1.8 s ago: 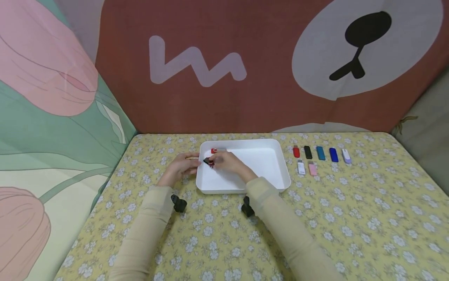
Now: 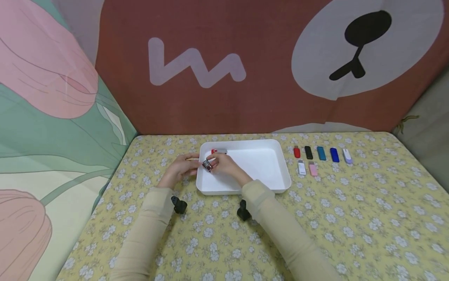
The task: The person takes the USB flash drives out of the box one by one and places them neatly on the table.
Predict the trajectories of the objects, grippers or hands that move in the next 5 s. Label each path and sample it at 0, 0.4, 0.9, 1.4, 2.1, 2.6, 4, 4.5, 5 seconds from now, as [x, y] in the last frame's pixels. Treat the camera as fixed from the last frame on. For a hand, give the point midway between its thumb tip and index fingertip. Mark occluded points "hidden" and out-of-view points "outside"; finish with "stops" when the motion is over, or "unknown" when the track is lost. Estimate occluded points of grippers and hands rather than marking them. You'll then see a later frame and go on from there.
dark red swivel USB flash drive: [208, 165] [208, 163] [218, 154] [234, 149] [245, 146] [252, 146] [270, 144] [286, 145] [298, 149]
right hand: [210, 166] [211, 163] [222, 155] [237, 148] [250, 145] [254, 146] [274, 140] [290, 142] [301, 145]

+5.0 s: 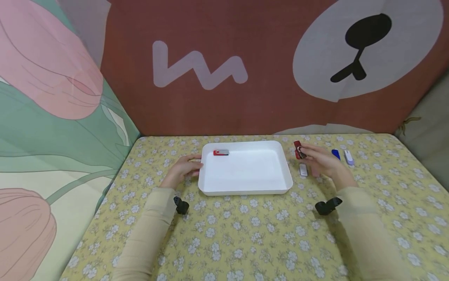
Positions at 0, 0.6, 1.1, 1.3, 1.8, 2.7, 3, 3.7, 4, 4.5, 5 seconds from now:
dark red swivel USB flash drive: [300, 150] [312, 157] [323, 160] [325, 162] [328, 168] stops
right hand: [303, 147] [317, 153] [325, 157] [326, 158] [330, 163] [331, 164] [331, 163] [333, 164] [334, 165] [334, 166] [336, 159]

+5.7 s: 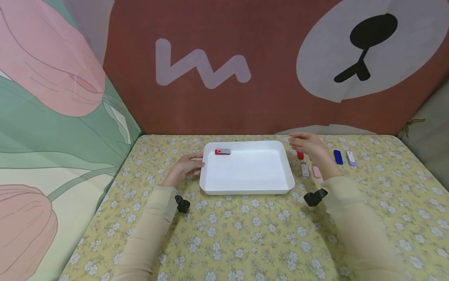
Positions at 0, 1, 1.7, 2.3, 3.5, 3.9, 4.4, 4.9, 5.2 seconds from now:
right hand: [292, 136] [241, 144] [232, 147] [230, 150] [231, 155] [232, 155] [233, 157] [231, 153] [230, 148]

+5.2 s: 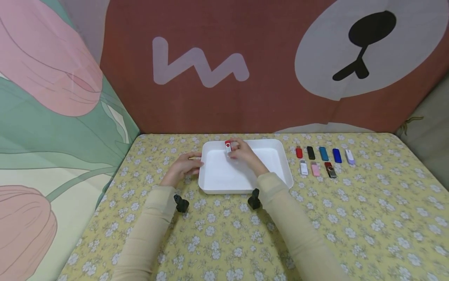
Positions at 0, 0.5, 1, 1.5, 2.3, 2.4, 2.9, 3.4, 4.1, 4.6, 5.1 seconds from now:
bright red and silver swivel USB flash drive: [229, 147] [234, 147] [241, 144] [250, 142] [274, 144] [277, 144] [297, 148] [318, 153] [337, 160] [343, 166] [345, 168]
right hand: [229, 147] [235, 147] [242, 143] [252, 138] [276, 138] [280, 139] [298, 143] [319, 147] [337, 154] [344, 160] [345, 163]

